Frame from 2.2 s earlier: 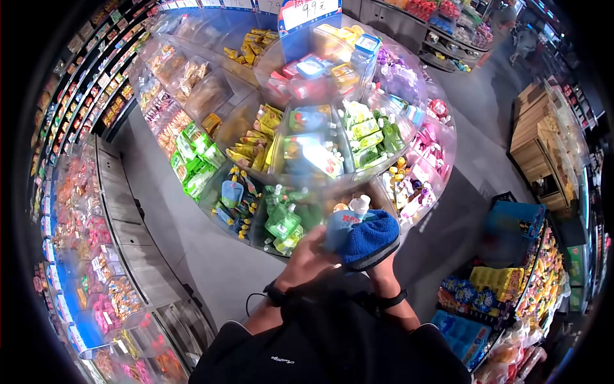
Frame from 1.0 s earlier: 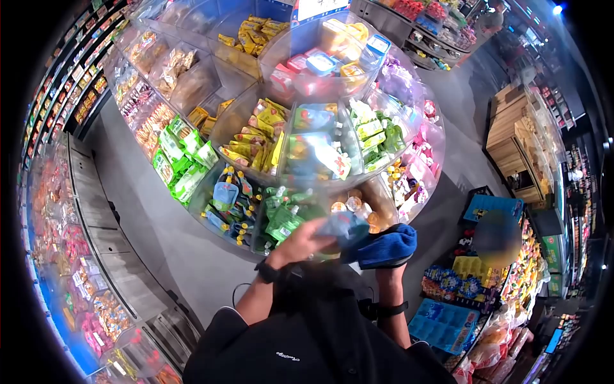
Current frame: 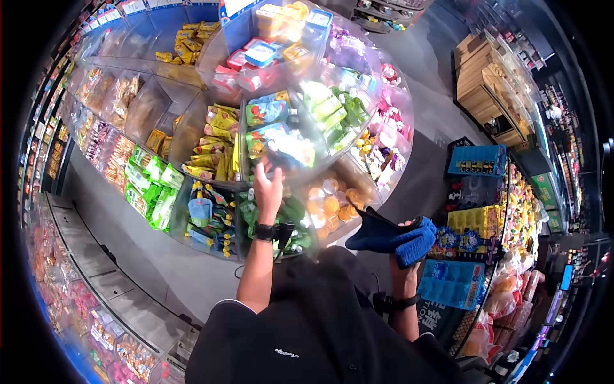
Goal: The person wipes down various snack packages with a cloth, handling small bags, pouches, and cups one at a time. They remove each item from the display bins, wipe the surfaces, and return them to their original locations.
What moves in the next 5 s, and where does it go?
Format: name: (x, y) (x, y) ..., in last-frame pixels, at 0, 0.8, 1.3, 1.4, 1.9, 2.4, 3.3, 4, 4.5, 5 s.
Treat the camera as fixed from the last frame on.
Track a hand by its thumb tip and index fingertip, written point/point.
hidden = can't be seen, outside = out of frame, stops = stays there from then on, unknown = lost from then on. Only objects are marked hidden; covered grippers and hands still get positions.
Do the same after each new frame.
blue cleaning cloth: (395, 237) (449, 179) (466, 163) (467, 161) (453, 166) (454, 161) (451, 169) (445, 188) (455, 176) (458, 187)
orange jelly cup: hidden hidden hidden (331, 194) (435, 179) (448, 176) (444, 181) (429, 199) (377, 200) hidden
left hand: (278, 169)/(269, 161) (349, 202)/(344, 198) (339, 198)/(330, 197) (340, 191)/(331, 190) (437, 174)/(426, 169) (448, 176)/(437, 164) (449, 186)/(453, 168) (436, 204)/(424, 188) (385, 203)/(376, 197) (346, 197)/(337, 198)
right hand: (421, 235)/(414, 224) (452, 180)/(446, 173) (470, 158)/(461, 152) (469, 160)/(461, 152) (444, 175)/(438, 157) (441, 173)/(437, 159) (444, 176)/(435, 162) (436, 197)/(429, 185) (447, 178)/(440, 175) (461, 208)/(456, 202)

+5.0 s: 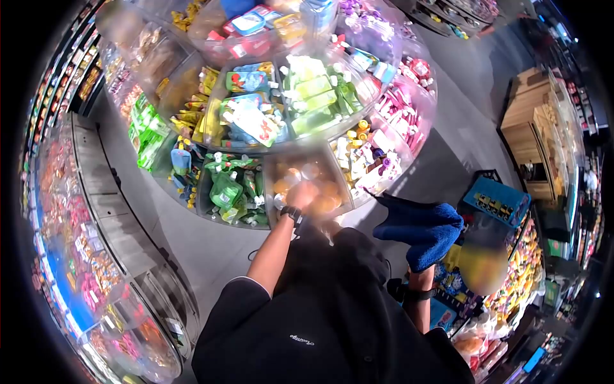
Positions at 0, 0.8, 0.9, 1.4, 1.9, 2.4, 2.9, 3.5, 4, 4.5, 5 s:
blue cleaning cloth: (422, 228) (426, 236) (424, 234) (370, 233) (371, 230) (368, 213) (407, 182) (430, 158) (464, 142) (456, 158) (445, 159)
pale jelly cup: hidden hidden (322, 183) (350, 217) (341, 228) (345, 208) (386, 175) (414, 172) (304, 196) hidden hidden
left hand: (315, 188)/(308, 186) (334, 190)/(330, 180) (330, 182)/(323, 175) (346, 239)/(346, 207) (330, 233)/(343, 215) (343, 218)/(342, 193) (391, 190)/(390, 173) (418, 181)/(412, 172) (319, 194)/(307, 194) (323, 190)/(309, 187) (292, 197)/(282, 192)
right hand: (414, 257)/(411, 247) (418, 249)/(427, 233) (420, 241)/(429, 224) (337, 231)/(343, 194) (344, 223)/(350, 198) (350, 200)/(354, 182) (390, 178)/(382, 162) (425, 144)/(414, 143) (469, 148)/(450, 120) (457, 165)/(457, 154) (447, 168)/(450, 156)

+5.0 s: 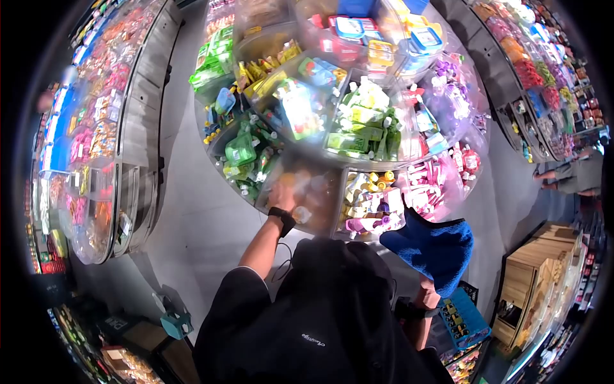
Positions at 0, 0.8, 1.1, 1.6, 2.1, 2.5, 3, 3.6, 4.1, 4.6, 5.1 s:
blue cleaning cloth: (434, 250) (445, 251) (444, 246) (399, 225) (453, 231) (446, 239) (439, 237) (431, 225) (432, 237) (440, 250) (453, 246)
orange jelly cup: hidden (287, 181) (292, 183) (335, 199) (421, 232) (425, 242) (412, 230) (348, 198) (298, 189) hidden hidden
left hand: (290, 194)/(285, 184) (289, 195)/(286, 186) (300, 195)/(288, 182) (403, 222)/(408, 200) (420, 258)/(420, 206) (417, 240)/(436, 226) (410, 249)/(409, 209) (353, 213)/(346, 187) (309, 198)/(295, 185) (355, 173)/(353, 167) (393, 154)/(382, 152)
right hand: (430, 258)/(441, 250) (443, 258)/(455, 249) (440, 250)/(453, 237) (386, 227)/(409, 192) (424, 226)/(435, 204) (435, 229)/(435, 213) (417, 231)/(441, 204) (422, 219)/(432, 207) (427, 251)/(432, 244) (431, 259)/(434, 253) (451, 255)/(450, 249)

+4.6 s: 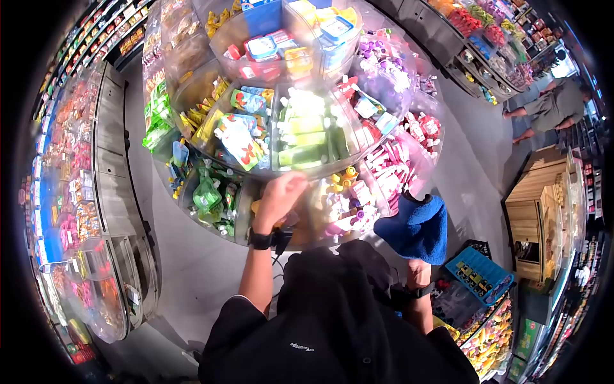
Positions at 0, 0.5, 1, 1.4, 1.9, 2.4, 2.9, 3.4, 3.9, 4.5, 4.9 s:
blue cleaning cloth: (416, 228) (431, 218) (461, 188) (446, 170) (454, 165) (466, 166) (458, 164) (463, 168) (451, 175) (438, 162) (441, 174)
green NFC juice pouch: (303, 156) (303, 156) (319, 138) (429, 149) (432, 166) (438, 165) (433, 173) (427, 175) (435, 169) (370, 172) (315, 152)
left hand: (305, 184)/(303, 179) (341, 151)/(330, 154) (326, 144)/(322, 152) (443, 172)/(443, 174) (441, 179)/(441, 172) (438, 174)/(436, 170) (461, 186)/(438, 164) (448, 187)/(434, 170) (454, 195)/(440, 176) (384, 187)/(369, 175) (324, 164)/(310, 156)
right hand: (410, 240)/(412, 232) (431, 228)/(429, 222) (466, 181)/(459, 177) (432, 172)/(429, 160) (437, 161)/(425, 148) (451, 172)/(441, 153) (451, 167)/(446, 157) (452, 161)/(443, 143) (445, 165)/(437, 155) (447, 148)/(434, 145) (465, 171)/(456, 167)

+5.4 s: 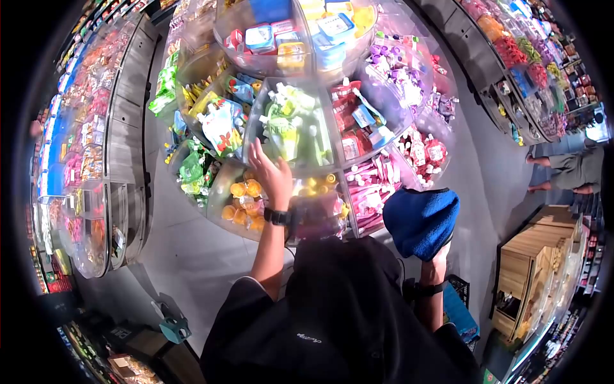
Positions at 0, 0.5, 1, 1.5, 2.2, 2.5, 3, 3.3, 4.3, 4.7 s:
blue cleaning cloth: (420, 221) (411, 214) (414, 222) (367, 225) (390, 228) (394, 206) (373, 222) (365, 212) (365, 212) (424, 225)
small purple-capped pouch: hidden hidden hidden hidden (386, 256) (369, 241) (352, 242) (355, 236) (355, 233) (306, 196)
left hand: (280, 158)/(265, 142) (335, 211)/(334, 207) (332, 213)/(326, 201) (368, 240)/(371, 214) (381, 268)/(386, 246) (385, 254)/(382, 219) (364, 237)/(360, 221) (347, 227)/(352, 219) (341, 231)/(345, 219) (303, 205)/(302, 194)
right hand: (437, 214)/(433, 203) (430, 226)/(427, 215) (422, 223)/(421, 211) (388, 240)/(374, 205) (384, 233)/(375, 216) (406, 229)/(410, 213) (403, 226)/(375, 206) (389, 213)/(371, 205) (374, 215)/(364, 208) (425, 220)/(437, 205)

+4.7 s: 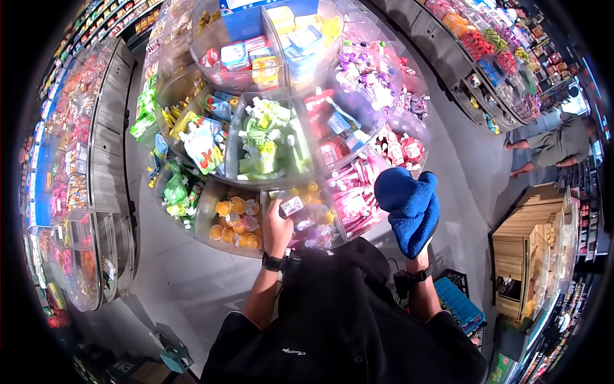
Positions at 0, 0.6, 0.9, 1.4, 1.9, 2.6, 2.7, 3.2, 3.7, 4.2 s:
blue cleaning cloth: (409, 207) (428, 181) (453, 160) (469, 146) (462, 140) (452, 139) (444, 136) (447, 150) (451, 147) (440, 154)
pink spouted pouch: hidden hidden hidden hidden hidden (422, 144) (439, 145) (444, 151) (443, 149) (432, 141)
left hand: (289, 214)/(286, 202) (302, 200)/(293, 196) (346, 186)/(342, 186) (378, 170)/(362, 171) (379, 165)/(362, 161) (426, 153)/(423, 148) (444, 147)/(441, 143) (442, 148)/(434, 141) (444, 164)/(434, 150) (450, 166)/(433, 136)
right hand: (409, 203)/(418, 186) (425, 183)/(430, 170) (449, 164)/(451, 154) (466, 151)/(466, 142) (462, 145)/(462, 135) (448, 151)/(449, 138) (444, 157)/(448, 137) (445, 150)/(439, 140) (451, 143)/(440, 130) (445, 148)/(427, 140)

